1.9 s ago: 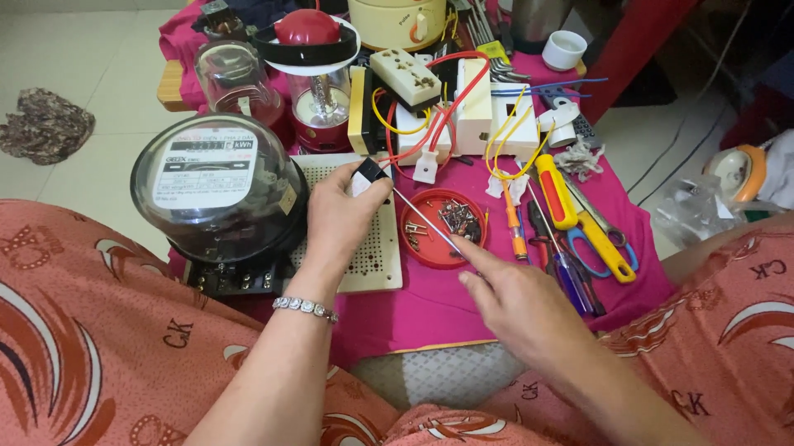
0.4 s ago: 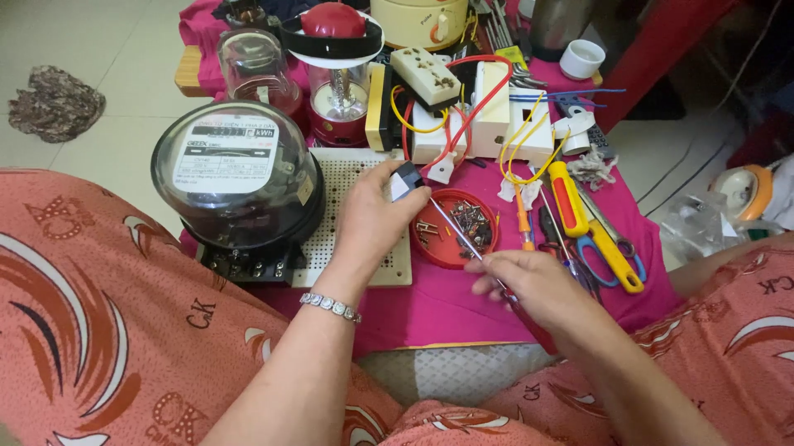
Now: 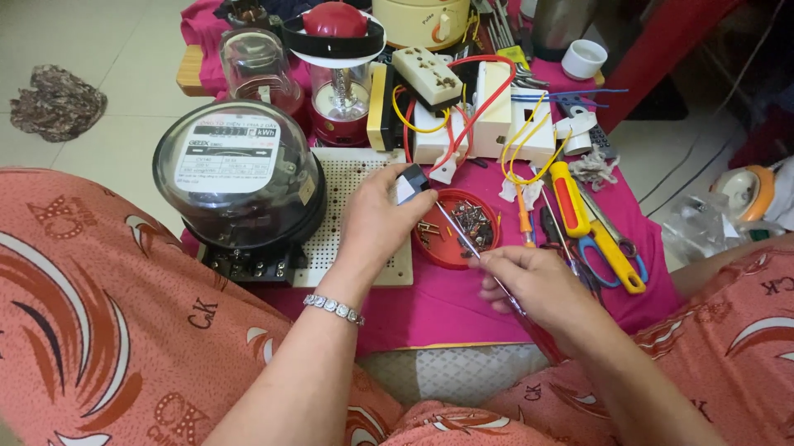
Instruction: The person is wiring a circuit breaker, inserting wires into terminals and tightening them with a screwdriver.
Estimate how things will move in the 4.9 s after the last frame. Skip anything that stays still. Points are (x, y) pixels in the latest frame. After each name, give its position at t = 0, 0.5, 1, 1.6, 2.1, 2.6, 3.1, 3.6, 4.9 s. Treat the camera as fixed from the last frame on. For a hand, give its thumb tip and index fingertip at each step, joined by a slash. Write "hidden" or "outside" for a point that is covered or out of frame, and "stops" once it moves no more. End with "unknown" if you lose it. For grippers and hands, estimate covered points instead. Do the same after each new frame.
black circuit breaker: (412, 183) (416, 185) (408, 188) (430, 225) (409, 188) (391, 176) stops
long red-handled screwdriver: (486, 263) (489, 259) (514, 213) (509, 221) (610, 184) (577, 201) (553, 230) (553, 239) (516, 230)
short red wire: hidden hidden hidden hidden (585, 168) (520, 244) hidden hidden hidden
left hand: (433, 198)/(413, 171) (441, 202)/(422, 175) (425, 176)/(415, 175) (443, 234)/(448, 217) (422, 194)/(421, 184) (414, 174)/(401, 169) (418, 177)/(401, 169) (418, 178)/(401, 166) (423, 182)/(404, 170)
right hand: (487, 261)/(475, 265) (487, 271)/(489, 263) (516, 229)/(511, 219) (500, 234)/(498, 231) (565, 189)/(569, 194) (548, 216)/(552, 207) (535, 252)/(543, 246) (532, 260)/(537, 245) (505, 247)/(517, 251)

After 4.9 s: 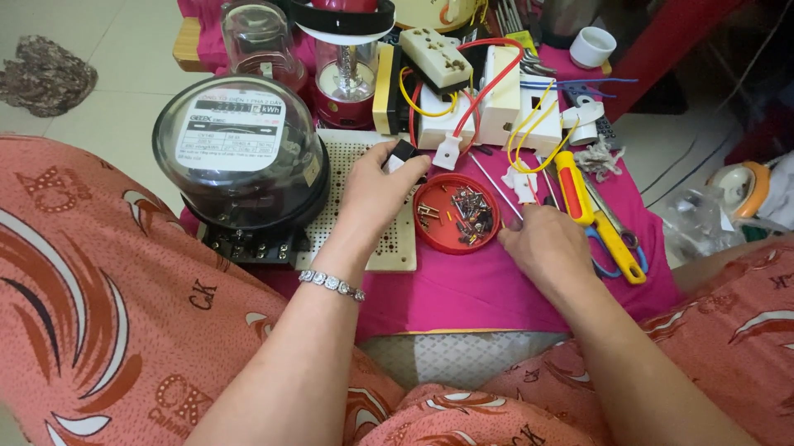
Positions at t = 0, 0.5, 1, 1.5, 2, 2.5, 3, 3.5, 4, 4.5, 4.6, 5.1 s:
long red-handled screwdriver: (519, 216) (564, 208) (554, 210) (542, 209) (525, 219) (536, 232) (553, 237) (526, 215) (541, 216) (536, 223) stops
small orange tester screwdriver: (523, 224) (523, 224) (523, 224) (523, 224) (507, 223) (509, 237) (500, 246) stops
short red wire: hidden (525, 247) (525, 247) (525, 247) hidden hidden hidden hidden (516, 250) (522, 251) (522, 251) (523, 207)
right hand: (507, 233)/(519, 237) (550, 220)/(554, 222) (541, 217)/(538, 211) (533, 219)/(527, 207) (506, 226)/(523, 217) (513, 250)/(516, 246) (531, 254)/(531, 250) (514, 231)/(513, 204) (533, 224)/(532, 215) (522, 234)/(539, 236) (526, 235)/(547, 238) (532, 241)/(544, 241)

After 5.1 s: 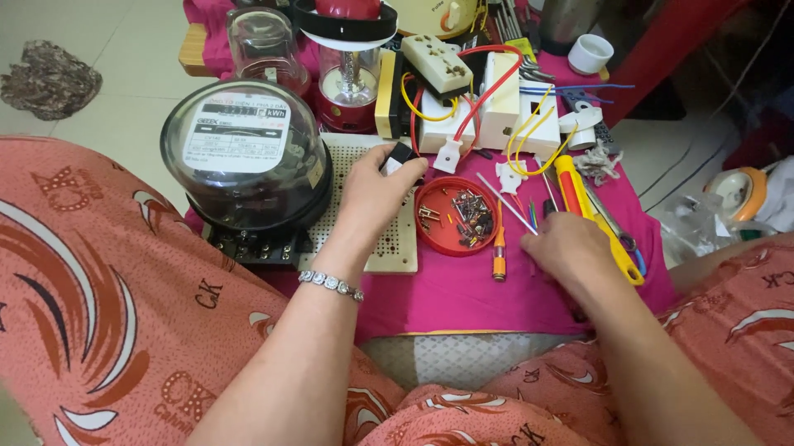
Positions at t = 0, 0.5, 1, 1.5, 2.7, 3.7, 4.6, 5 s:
long red-handled screwdriver: (533, 230) (562, 218) (577, 216) (546, 228) (513, 252) (510, 229) (502, 235) (502, 237)
short red wire: (521, 208) (542, 208) stops
left hand: (426, 164)/(404, 153) (420, 163)/(404, 153) (418, 166)/(406, 156) (427, 166)/(406, 154) (406, 133)/(382, 136) (410, 154)/(384, 138) (412, 161)/(392, 132) (406, 168)/(395, 126)
right hand: (531, 243)/(543, 243) (552, 226)/(568, 230) (566, 221)/(587, 221) (534, 244)/(541, 245) (509, 293)/(503, 228) (514, 250)/(508, 217) (517, 235)/(500, 217) (506, 254)/(511, 246)

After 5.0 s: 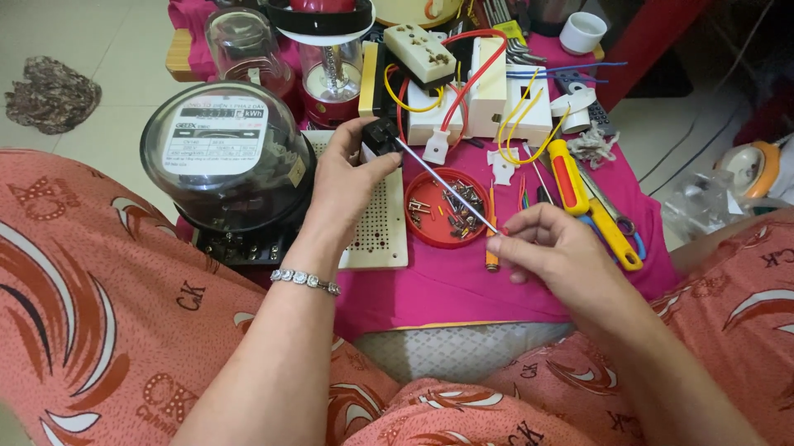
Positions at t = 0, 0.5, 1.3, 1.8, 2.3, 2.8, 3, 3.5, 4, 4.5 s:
long red-handled screwdriver: (491, 228) (490, 224) (473, 227) (474, 227) (473, 227) (478, 220) (479, 221) (476, 224) (484, 222) (484, 221)
right hand: (496, 245)/(502, 237) (496, 248)/(501, 235) (488, 232)/(481, 239) (497, 223)/(483, 242) (492, 231)/(480, 243) (488, 239)/(472, 209) (490, 235)/(475, 209) (490, 235)/(472, 212) (501, 232)/(472, 210) (501, 231)/(471, 210)

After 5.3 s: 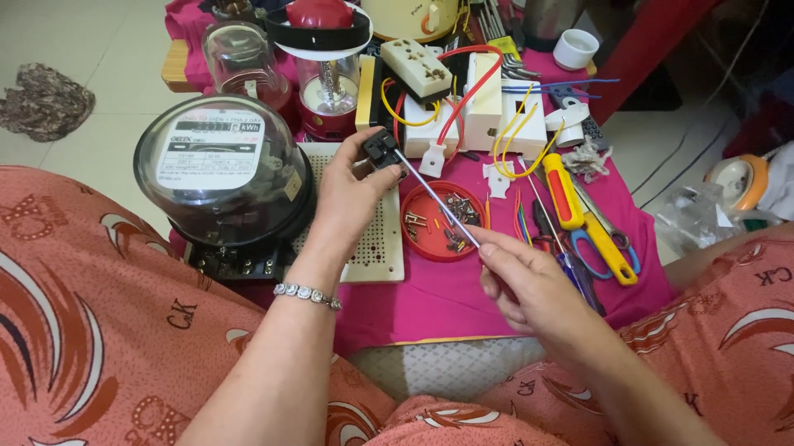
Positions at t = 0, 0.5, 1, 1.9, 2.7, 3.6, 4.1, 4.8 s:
black circuit breaker: (382, 150) (382, 150) (387, 160) (416, 162) (405, 172) (428, 201) (446, 208) (499, 199)
long red-handled screwdriver: (474, 243) (476, 243) (487, 237) (491, 223) (493, 234) (482, 199) (476, 211) (532, 206)
left hand: (392, 176)/(382, 131) (393, 176)/(384, 132) (380, 138)/(352, 127) (391, 133)/(393, 131) (386, 145)/(380, 139) (434, 178)/(420, 176) (444, 184)/(423, 187) (453, 185)/(443, 180)
right hand: (487, 253)/(462, 231) (492, 248)/(461, 232) (477, 256)/(470, 259) (465, 242)/(461, 220) (473, 257)/(466, 239) (443, 206)/(451, 186) (436, 224)/(457, 198) (494, 214)/(522, 198)

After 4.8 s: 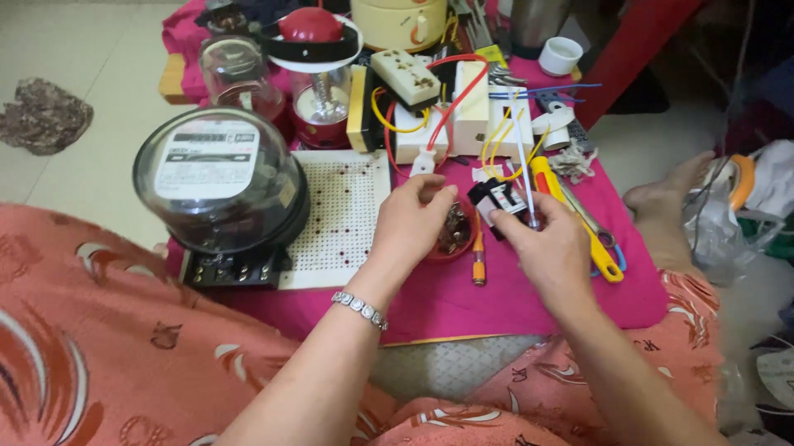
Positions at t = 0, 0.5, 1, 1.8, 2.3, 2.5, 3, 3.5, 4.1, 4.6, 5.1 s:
black circuit breaker: (499, 203) (577, 186) (582, 176) (593, 175) (590, 171) (592, 178) (619, 188) (596, 182) stops
long red-handled screwdriver: (531, 211) (599, 191) (600, 186) (616, 190) (608, 193) (618, 194) (642, 202) (635, 207) (530, 246) (494, 264) (500, 271)
white plug with red wires: (423, 164) (423, 164) (423, 164) (423, 164) (444, 160) (446, 161) (448, 161) (455, 168) (441, 174) (409, 197) (379, 182)
left hand: (453, 190)/(443, 185) (485, 179)/(467, 162) (525, 197)/(512, 181) (488, 195)/(486, 179) (436, 180)/(421, 145) (439, 180)/(426, 142) (441, 183)/(431, 145) (441, 181)/(435, 167) (434, 185)/(419, 169) (407, 204)/(397, 192) (396, 201)/(373, 170)
right hand: (494, 219)/(521, 202) (564, 203)/(594, 188) (567, 190)/(597, 178) (592, 191)/(610, 186) (580, 192)/(600, 187) (588, 196)/(613, 193) (615, 205)/(640, 202) (606, 202)/(635, 195) (535, 279)/(530, 244) (499, 286)/(488, 253) (506, 289)/(494, 263)

